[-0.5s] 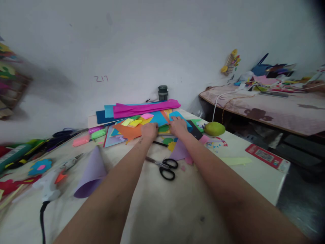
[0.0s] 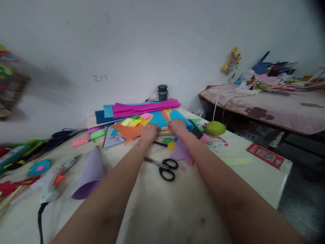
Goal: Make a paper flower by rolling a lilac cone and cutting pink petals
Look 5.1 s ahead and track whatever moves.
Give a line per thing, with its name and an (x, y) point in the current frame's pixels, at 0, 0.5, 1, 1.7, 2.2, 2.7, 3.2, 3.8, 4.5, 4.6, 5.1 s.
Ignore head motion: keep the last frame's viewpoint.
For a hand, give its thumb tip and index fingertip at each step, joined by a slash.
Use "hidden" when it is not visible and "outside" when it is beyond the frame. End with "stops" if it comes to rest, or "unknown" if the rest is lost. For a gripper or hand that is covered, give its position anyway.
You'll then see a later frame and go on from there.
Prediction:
blue paper offcut: (180, 119) (180, 119) (180, 118) (181, 118) (180, 117) (180, 116) (181, 116) (176, 112) (174, 110) (174, 109) (167, 118)
left hand: (160, 129)/(160, 131) (166, 127)/(162, 129) (163, 126)/(162, 127) (163, 128)/(158, 122) (161, 127)/(161, 125) (160, 130)/(160, 132) (160, 129)/(160, 132) (159, 131)/(159, 133) (156, 129)/(155, 130) stops
right hand: (170, 127)/(168, 129) (168, 127)/(167, 128) (169, 125)/(166, 126) (165, 124)/(166, 126) (165, 124)/(165, 125) (166, 126)/(164, 124) (162, 124)/(161, 124) (162, 126)/(165, 128) (167, 124)/(165, 123) (167, 123)/(165, 122) (165, 135)/(163, 136)

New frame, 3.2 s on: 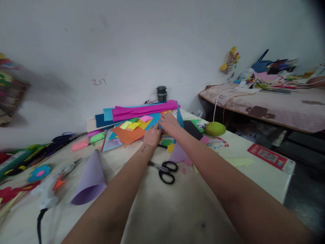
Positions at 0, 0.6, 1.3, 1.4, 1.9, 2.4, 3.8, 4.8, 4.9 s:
pink paper sheet: hidden hidden (162, 132) (161, 132) (160, 130) (157, 131) (157, 135) (137, 145) (135, 145)
blue paper offcut: (180, 117) (175, 114) (173, 112) (173, 111) (166, 120) stops
left hand: (160, 131)/(160, 134) (159, 133)/(159, 135) (156, 132)/(155, 132) (156, 130)/(154, 130) (158, 129)/(155, 131) (154, 132)/(153, 136) (155, 138)/(153, 141) (159, 140)/(159, 142) (155, 142)/(155, 145)
right hand: (161, 126)/(160, 126) (162, 128)/(165, 130) (166, 126)/(165, 125) (166, 125)/(165, 123) (164, 137)/(162, 138) (165, 136)/(163, 137) (163, 131)/(162, 129) stops

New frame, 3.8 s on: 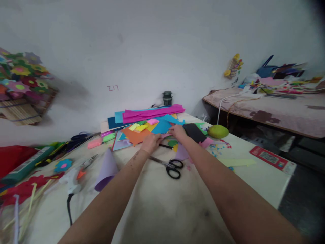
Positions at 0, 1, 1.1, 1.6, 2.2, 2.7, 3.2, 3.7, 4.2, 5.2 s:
pink paper sheet: (164, 136) (146, 144) (145, 144) (152, 138) (148, 144) (134, 136) (122, 123) (133, 135) (102, 132) (118, 177)
left hand: (162, 138)/(160, 141) (166, 140)/(166, 142) (162, 142)/(163, 144) (141, 140)/(142, 142) (133, 148)/(135, 148) (116, 136)/(113, 130) (103, 156)/(96, 158) (114, 177)/(116, 150) (82, 143)/(94, 138) (54, 162)/(82, 155)
right hand: (169, 132)/(168, 130) (170, 131)/(168, 128) (170, 132)/(168, 128) (170, 132)/(169, 130) (166, 139)/(157, 137) (151, 126)/(150, 128) (152, 101)/(151, 106) (146, 96)/(145, 101) (160, 92)/(142, 99) (140, 160)/(138, 145)

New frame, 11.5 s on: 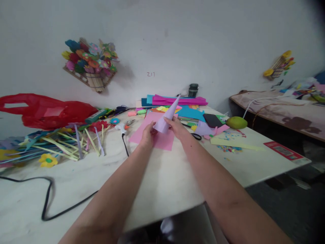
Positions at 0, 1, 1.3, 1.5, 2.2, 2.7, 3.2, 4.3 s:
lilac paper cone: (167, 117) (165, 126) stops
left hand: (153, 121)/(155, 123) (158, 122)/(158, 122) (158, 121)/(160, 121) (157, 120)/(161, 119) (170, 123)/(168, 118) (169, 125)/(167, 122) (166, 128)/(165, 123) (153, 119)/(168, 125)
right hand: (163, 118)/(165, 117) (162, 137)/(158, 128) (162, 139)/(156, 128) (162, 139)/(156, 130) (164, 141)/(157, 129) (163, 143)/(156, 131) stops

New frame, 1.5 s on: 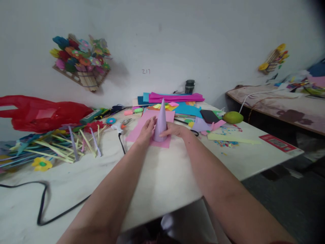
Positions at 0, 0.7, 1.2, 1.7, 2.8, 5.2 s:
left hand: (154, 118)/(158, 117) (166, 121)/(164, 116) (165, 122)/(163, 120) (163, 126)/(162, 121) (149, 117)/(165, 123) unknown

